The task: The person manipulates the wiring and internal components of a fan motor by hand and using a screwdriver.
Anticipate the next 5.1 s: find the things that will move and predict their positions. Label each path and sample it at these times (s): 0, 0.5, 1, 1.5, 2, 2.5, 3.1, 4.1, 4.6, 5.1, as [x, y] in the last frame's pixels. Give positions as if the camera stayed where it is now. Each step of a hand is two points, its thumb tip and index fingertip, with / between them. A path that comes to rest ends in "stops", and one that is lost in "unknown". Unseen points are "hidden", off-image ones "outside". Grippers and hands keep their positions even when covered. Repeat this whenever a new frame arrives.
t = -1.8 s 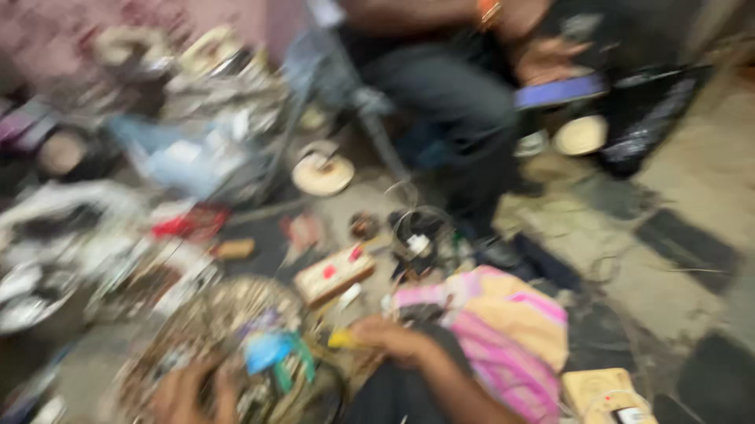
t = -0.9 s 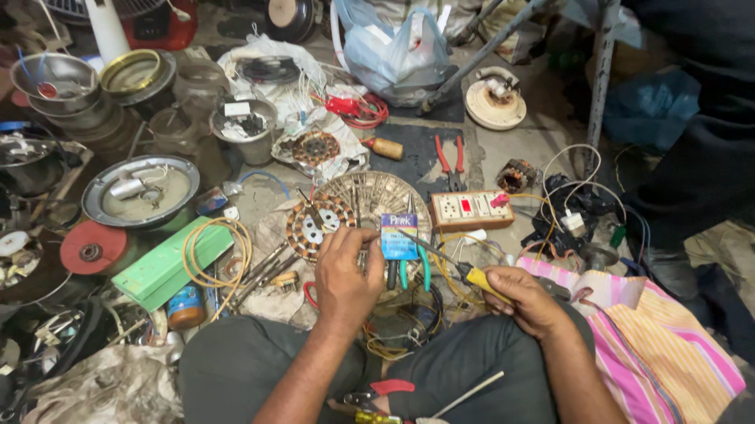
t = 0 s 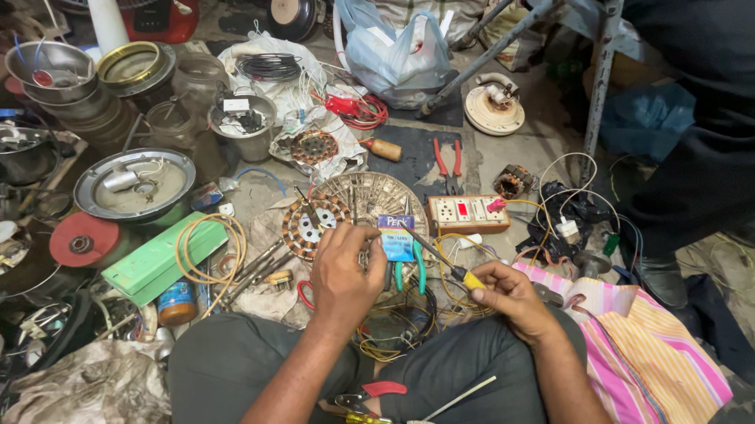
yellow-handled soldering iron: [462, 274] [469, 272] [468, 273] [468, 273] [469, 273] [467, 273] [479, 238] [437, 276] stops
left hand: [375, 244]/[375, 237] [378, 244]/[379, 235] [379, 243]/[378, 236] [378, 241]/[378, 234] [381, 242]/[381, 234] [379, 244]/[380, 235] [268, 278]/[262, 271] [351, 262]/[352, 250] stops
right hand: [476, 293]/[473, 279] [492, 280]/[472, 278] [493, 278]/[471, 280] [493, 279]/[472, 279] [493, 278]/[473, 280] [493, 279]/[471, 280] [495, 269]/[484, 246] [450, 296]/[452, 275] stops

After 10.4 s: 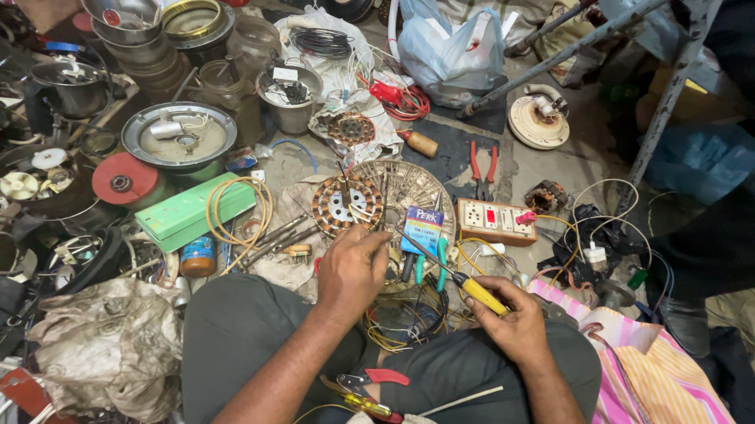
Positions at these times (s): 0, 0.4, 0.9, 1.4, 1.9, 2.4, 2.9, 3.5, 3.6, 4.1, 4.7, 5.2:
yellow-handled soldering iron: [462, 280] [463, 281] [464, 282] [463, 282] [461, 283] [428, 289] [417, 279] [419, 274] [420, 274] [421, 268] [417, 266] [415, 258]
left hand: [383, 249]/[387, 235] [384, 249]/[386, 237] [382, 247]/[386, 236] [383, 248]/[385, 237] [340, 241]/[342, 230] [310, 225]/[308, 219] [323, 224]/[317, 220] [325, 226]/[319, 224] stops
right hand: [472, 302]/[476, 281] [470, 301]/[475, 282] [471, 302]/[475, 283] [471, 303]/[475, 283] [470, 302]/[476, 283] [441, 308]/[445, 286] [430, 296]/[435, 276] [435, 295]/[440, 272] [435, 295]/[440, 272] [438, 288]/[439, 264] [435, 286]/[432, 261] [434, 278]/[433, 253]

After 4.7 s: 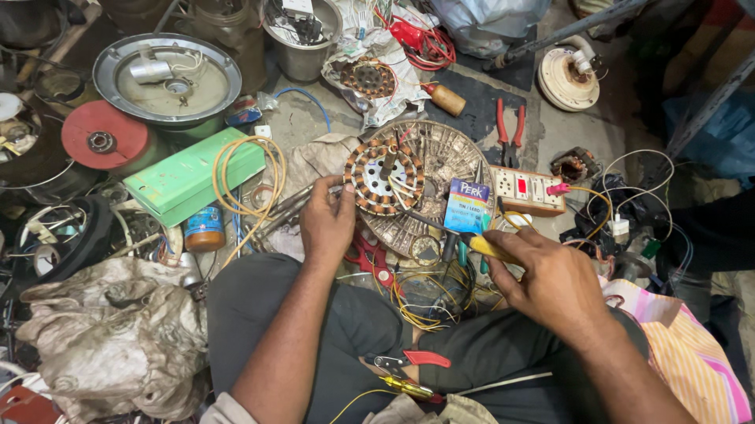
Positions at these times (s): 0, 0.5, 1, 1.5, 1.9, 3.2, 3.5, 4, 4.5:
left hand: [351, 188]/[341, 184] [351, 187]/[342, 184] [351, 187]/[341, 185] [352, 187]/[342, 185] [352, 188]/[341, 185] [353, 189]/[339, 182] [350, 187]/[338, 167] stops

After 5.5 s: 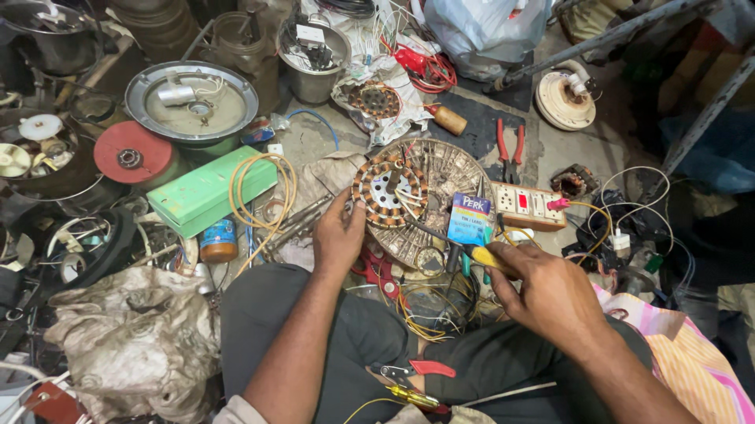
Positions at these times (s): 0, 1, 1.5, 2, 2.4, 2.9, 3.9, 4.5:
right hand: [495, 276]/[493, 245] [496, 273]/[494, 245] [498, 276]/[496, 247] [495, 273]/[493, 247] [495, 277]/[495, 251] [495, 280]/[498, 255] [496, 283]/[498, 256] [491, 290]/[491, 267]

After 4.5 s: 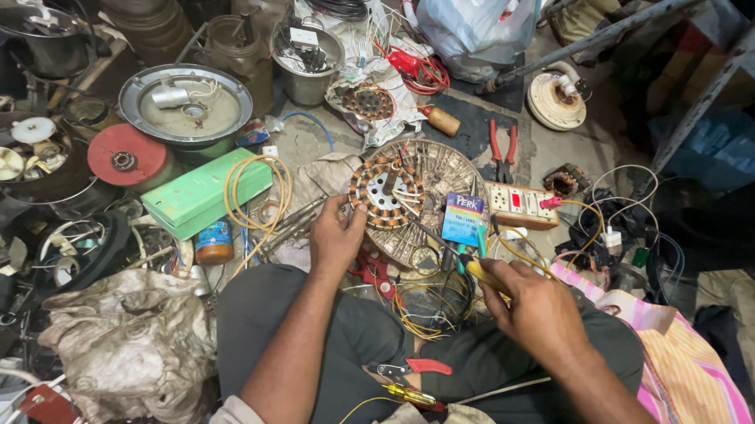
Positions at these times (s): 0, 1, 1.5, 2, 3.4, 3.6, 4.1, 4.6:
yellow-handled soldering iron: [467, 263] [470, 263] [472, 263] [471, 261] [538, 257] [527, 266] [492, 270] [475, 265]
left hand: [363, 209]/[349, 202] [365, 209]/[349, 203] [365, 208]/[348, 203] [366, 208]/[349, 203] [297, 215]/[303, 218] [339, 220]/[337, 217] [384, 225]/[382, 217] [396, 225]/[397, 214]
right hand: [487, 289]/[486, 266] [488, 291]/[489, 269] [490, 290]/[491, 268] [488, 288]/[490, 267] [554, 286]/[541, 271] [539, 287]/[536, 268] [502, 292]/[511, 270] [489, 287]/[496, 266]

